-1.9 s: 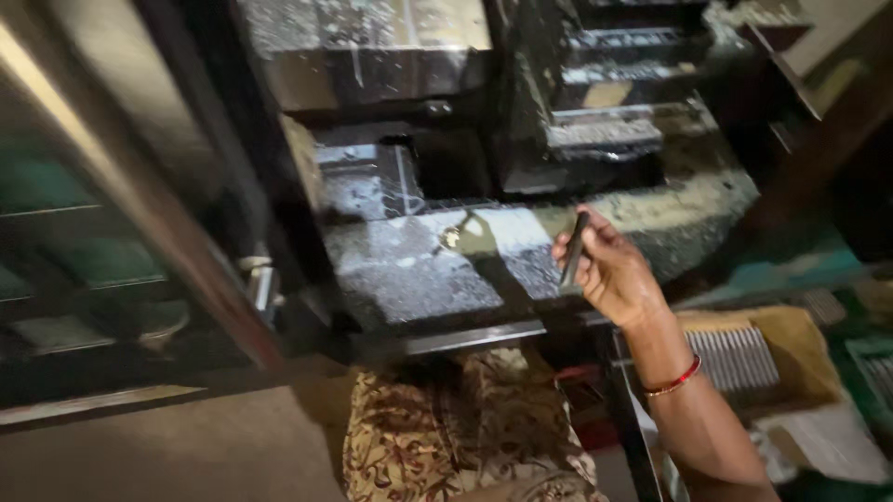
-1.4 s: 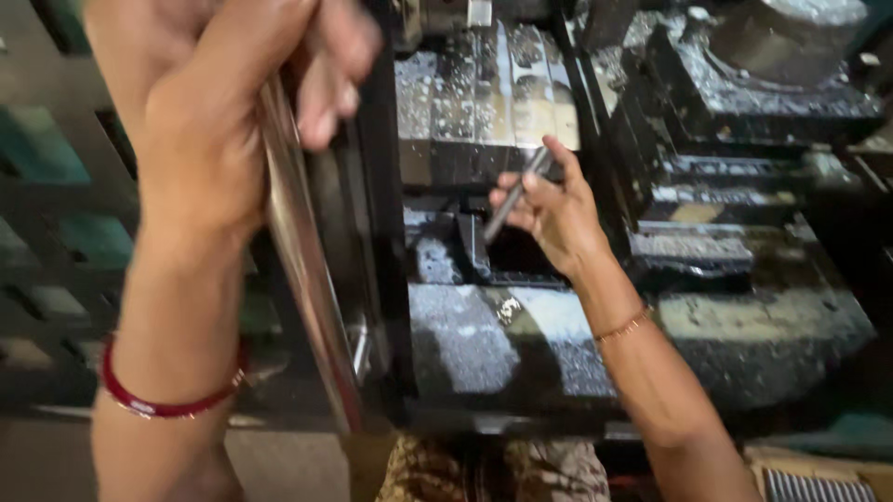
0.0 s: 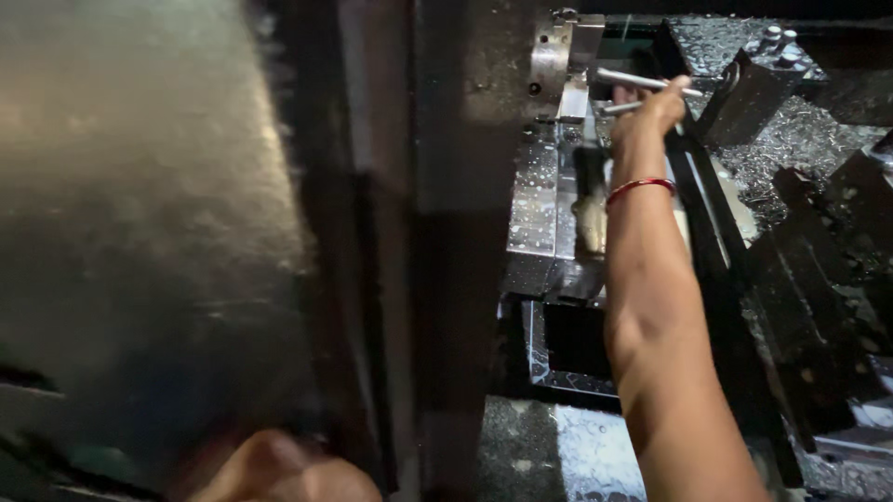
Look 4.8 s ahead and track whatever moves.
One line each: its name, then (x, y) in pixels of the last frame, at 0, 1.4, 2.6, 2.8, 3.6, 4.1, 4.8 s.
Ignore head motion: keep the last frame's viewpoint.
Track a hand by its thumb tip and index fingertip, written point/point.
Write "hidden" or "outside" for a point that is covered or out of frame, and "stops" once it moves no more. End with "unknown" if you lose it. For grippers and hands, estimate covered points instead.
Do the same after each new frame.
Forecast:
steel rod: (624, 107) hidden hidden hidden hidden outside hidden
black sliding machine door with windows and steel handle: (181, 237) (214, 271) (223, 282) (226, 280) (192, 333) (301, 337) (450, 403)
left hand: outside outside outside/(422, 475) outside/(442, 476) (340, 471)/(115, 351) outside/(359, 493) outside
right hand: (694, 72)/(660, 84) (643, 64)/(609, 51) (615, 65)/(597, 44) (600, 65)/(585, 45) (569, 400)/(561, 388) outside unknown

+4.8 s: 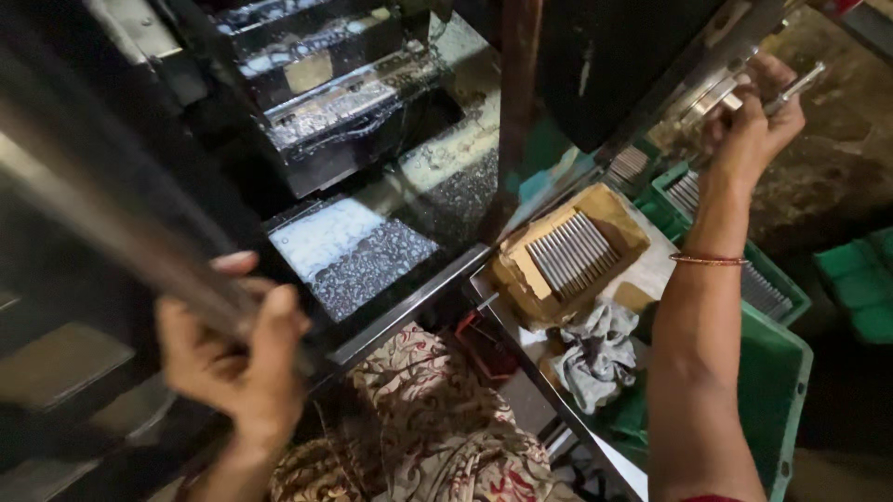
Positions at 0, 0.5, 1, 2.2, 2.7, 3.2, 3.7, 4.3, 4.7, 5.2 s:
steel rod: (793, 89) (755, 131) (691, 252) (575, 309) (550, 309) (484, 319) (473, 327) (456, 329) (605, 330) (600, 355)
black sliding machine door with windows and steel handle: (91, 321) (212, 223) hidden (239, 243) stops
flat metal snap gauge: hidden hidden hidden hidden (487, 300) (450, 316) (447, 324) (441, 328) (429, 328) (481, 287)
left hand: (272, 283)/(236, 263) (538, 132)/(497, 86) unknown
right hand: (745, 80)/(759, 57) (705, 140)/(725, 100) (682, 276)/(686, 247) (560, 319)/(564, 313) (542, 327)/(547, 303) (481, 328)/(486, 309) (481, 337)/(471, 319) (466, 338)/(461, 322) (600, 341)/(585, 326) (610, 364)/(605, 347)

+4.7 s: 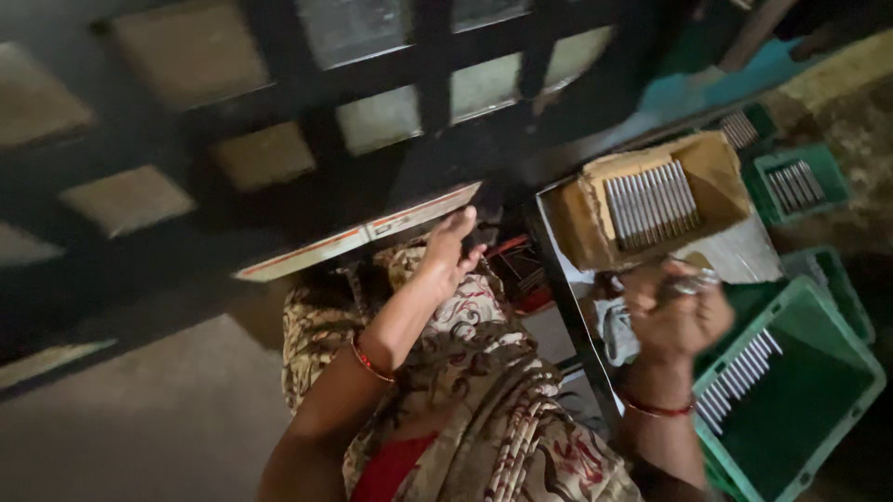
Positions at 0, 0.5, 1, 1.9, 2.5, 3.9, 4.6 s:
steel rod: (689, 283) (656, 312) (556, 274) (579, 247) hidden hidden hidden
flat metal snap gauge: (480, 234) (541, 212) (550, 232) (550, 232) (550, 232) hidden hidden
grey cloth rag: (619, 329) (619, 329) (619, 329) (619, 329) (619, 329) (556, 284) (549, 285)
left hand: (480, 210)/(488, 222) (546, 229)/(544, 214) (536, 262)/(546, 255) (495, 281)/(493, 271) (419, 295)/(420, 292) (555, 301)/(559, 280) (542, 283)/(565, 239)
right hand: (677, 294)/(668, 272) (664, 325)/(664, 306) (541, 274)/(543, 260) (588, 268)/(574, 241) (625, 210)/(635, 213) (545, 244)/(562, 223) (595, 352)/(535, 352)

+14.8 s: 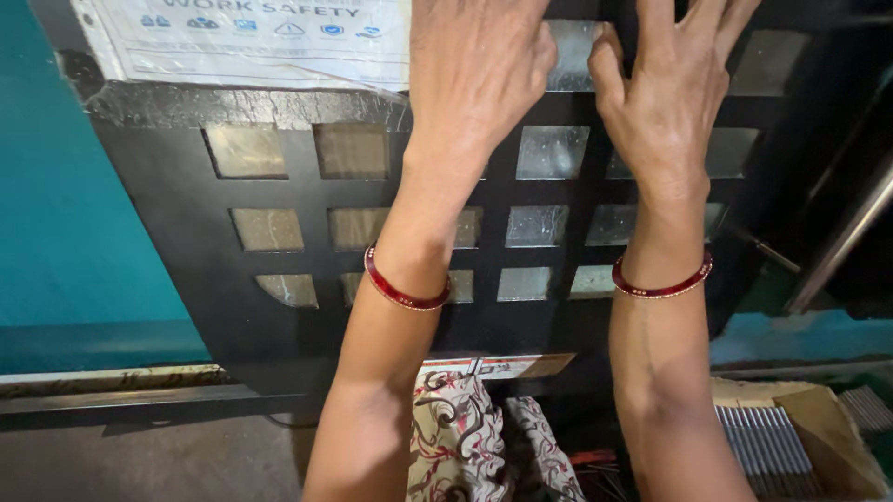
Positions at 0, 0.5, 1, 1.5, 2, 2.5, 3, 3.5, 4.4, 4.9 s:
right hand: (616, 53)/outside (612, 52)/outside (616, 57)/outside (609, 58)/outside (602, 55)/(663, 0) (603, 54)/(653, 10) (609, 71)/(617, 34) (606, 70)/(620, 33) (608, 70)/(622, 42) (610, 58)/(621, 54)

